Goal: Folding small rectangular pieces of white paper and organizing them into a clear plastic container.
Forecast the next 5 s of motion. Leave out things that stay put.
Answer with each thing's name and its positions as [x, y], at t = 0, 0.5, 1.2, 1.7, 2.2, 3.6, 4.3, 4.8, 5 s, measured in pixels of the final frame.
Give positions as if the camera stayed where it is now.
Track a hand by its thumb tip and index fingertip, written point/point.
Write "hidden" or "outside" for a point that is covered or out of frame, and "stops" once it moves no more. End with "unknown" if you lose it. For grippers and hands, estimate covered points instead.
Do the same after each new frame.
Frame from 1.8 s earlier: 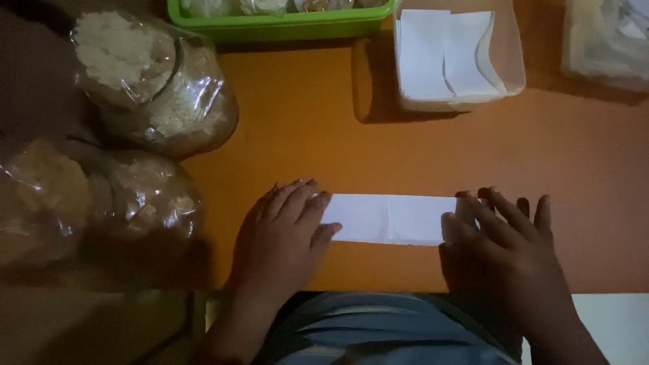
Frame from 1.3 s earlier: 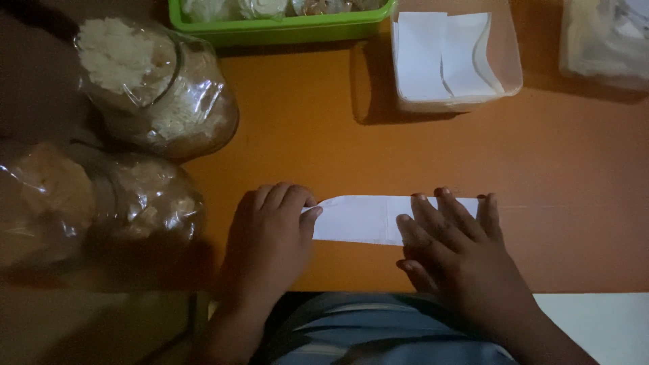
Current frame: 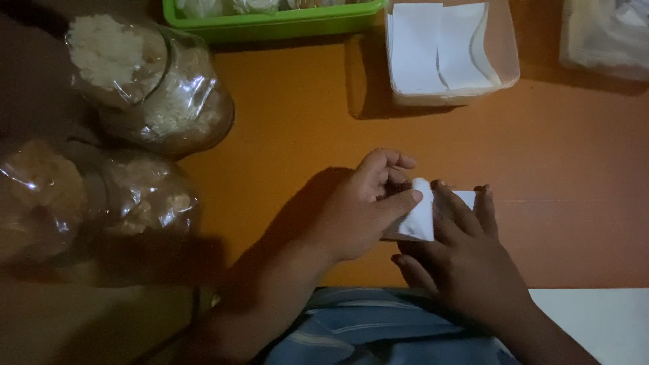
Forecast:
folded white paper strip: [419, 214] [438, 217] [438, 215] [436, 213] [424, 215] [437, 193] [429, 194] [432, 193] [446, 178]
left hand: [416, 195]/[414, 169] [377, 217]/[376, 211] [382, 228]/[384, 198] [383, 225]/[387, 197] [386, 224]/[384, 200] [410, 243]/[400, 181] [394, 198]/[383, 182] [412, 193]/[398, 165] [422, 182]/[410, 163]
right hand: [403, 264]/[404, 236] [403, 263]/[396, 230] [463, 245]/[471, 200] [394, 271]/[399, 205] [416, 261]/[431, 195] [438, 235]/[475, 180] [438, 208]/[423, 169] [435, 184]/[436, 169] [452, 170]/[455, 163]

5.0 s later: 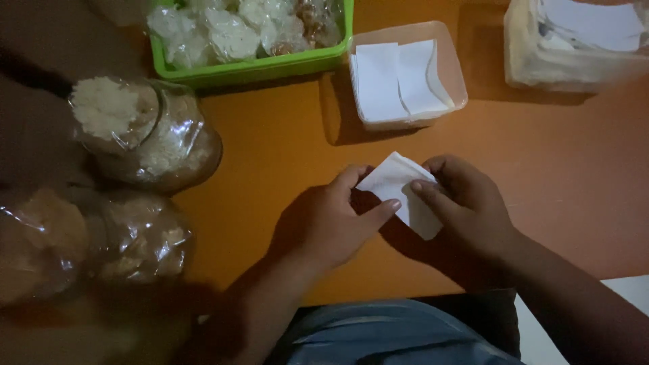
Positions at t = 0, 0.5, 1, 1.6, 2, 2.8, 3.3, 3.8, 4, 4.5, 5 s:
folded white paper strip: [405, 192] [428, 88] [432, 20] [424, 47] [423, 65] [422, 64] [423, 71] stops
small clear plastic container: [407, 77] [407, 77] [407, 77] [407, 77] [407, 77] [407, 77] [407, 77] [409, 78] [412, 78] [384, 125] [357, 179]
left hand: [383, 197]/[373, 182] [411, 65]/[403, 65] [427, 42]/[408, 6] [417, 59]/[397, 19] [410, 74]/[398, 27] [414, 95]/[415, 56] [403, 47]/[405, 20] [391, 3]/outside outside [329, 62]/[339, 50] [314, 142]/[294, 107]
right hand: [412, 185]/[415, 178] [443, 90]/[460, 90] [447, 27]/[456, 29] [441, 51]/[448, 29] [443, 69]/[440, 51] [433, 77]/[421, 44] [442, 42]/[440, 0] [441, 33]/[442, 8] [455, 35]/[452, 12] [424, 90]/[420, 53] [392, 156]/[393, 112]

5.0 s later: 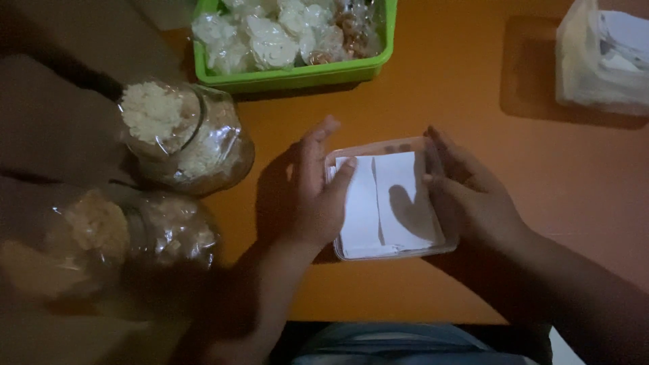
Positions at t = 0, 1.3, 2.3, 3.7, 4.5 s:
small clear plastic container: [390, 200] [388, 208] [393, 207] [410, 205] [410, 205]
large clear plastic container: [610, 56] [610, 56] [610, 56] outside outside
left hand: [349, 160]/[332, 124] [377, 208]/[366, 149] [322, 154]/[354, 153] outside/[627, 13] outside
right hand: [431, 179]/[433, 132] [417, 221]/[400, 152] [441, 166]/[422, 130] outside outside

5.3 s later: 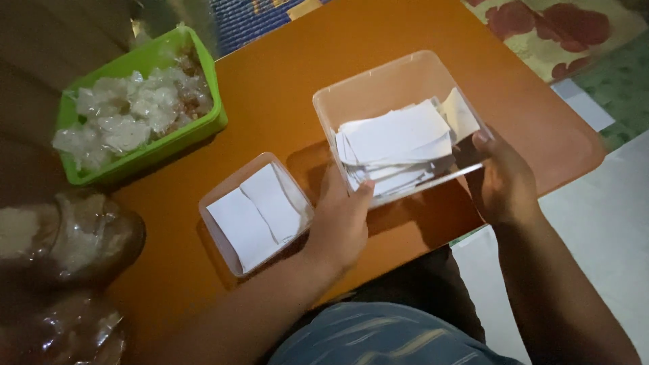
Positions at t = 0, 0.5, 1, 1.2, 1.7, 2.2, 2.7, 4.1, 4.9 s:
small clear plastic container: [258, 215] [258, 215] [258, 215] [258, 215] [243, 220] stops
large clear plastic container: [401, 132] [397, 160] [389, 156] stops
white rectangular paper piece: [396, 134] [396, 134] [396, 134] [396, 134] [396, 134] [396, 134] [396, 134] [402, 148] [398, 155]
left hand: [363, 177]/[351, 150] [370, 222]/[345, 192] [192, 295]/[146, 258] [192, 277]/[167, 245] [185, 272]/[165, 239] [183, 270]/[161, 236] [161, 278]/[146, 242] [384, 182]/[386, 145] [375, 176]/[378, 176]
right hand: [476, 136]/[454, 122] [474, 160]/[437, 147] [322, 329]/[326, 218] [251, 298]/[259, 210] [268, 256]/[279, 200] [268, 264]/[271, 212] [254, 293]/[266, 214] [427, 160]/[445, 153] [433, 160]/[444, 152]

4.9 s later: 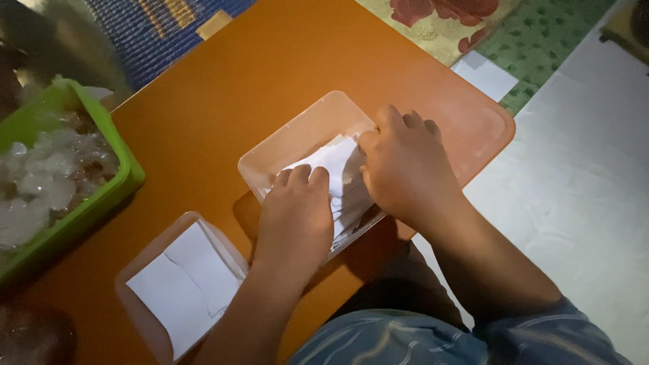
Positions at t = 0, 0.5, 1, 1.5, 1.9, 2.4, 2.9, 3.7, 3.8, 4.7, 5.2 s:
white rectangular paper piece: [335, 170] [339, 173] [342, 173] [347, 171] [353, 167] [271, 213] [111, 312] [142, 273] [141, 272] [131, 293] [126, 289]
left hand: [316, 200]/[319, 199] [320, 195]/[318, 190] [327, 176]/[321, 156] [317, 171]/[317, 168] [328, 176]/[324, 171] [212, 258]/[223, 248] [61, 351]/[78, 347] [134, 332]/[117, 306] [135, 332]/[114, 307] outside/[58, 330] [113, 349]/[59, 320]
right hand: [370, 167]/[378, 159] [363, 154]/[362, 153] [361, 154]/[359, 152] [363, 162]/[363, 135] [374, 152]/[377, 124] [298, 190]/[301, 180] [106, 301]/[101, 277] [143, 263]/[140, 239] [144, 262]/[143, 238] [144, 276]/[149, 243] [138, 275]/[137, 242]

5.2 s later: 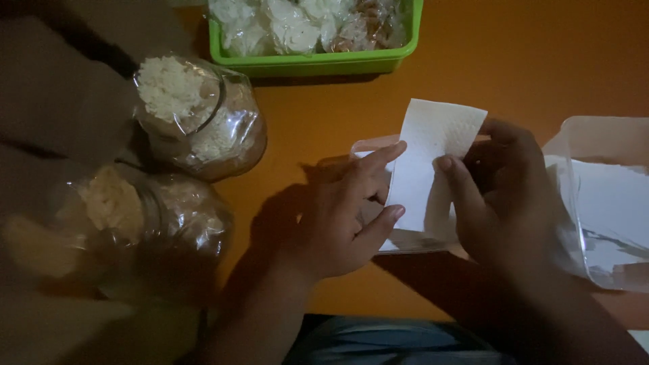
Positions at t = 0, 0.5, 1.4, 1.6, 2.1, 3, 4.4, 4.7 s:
white rectangular paper piece: [431, 164] [432, 167] [392, 185] [389, 184] [391, 189] [388, 201] [386, 190] [387, 190]
left hand: [400, 207]/[399, 150] [385, 203]/[416, 195] [362, 155]/[354, 153] [364, 150]/[356, 153] [370, 152]/[364, 150] [373, 168]/[372, 165] [364, 188]/[366, 170] [363, 186]/[369, 167]
right hand: [448, 161]/[478, 132] [457, 176]/[432, 160] [407, 201]/[413, 181] [409, 210]/[420, 159] [413, 212]/[410, 176] [406, 221]/[407, 200] [394, 271]/[378, 250] [399, 272]/[381, 248]

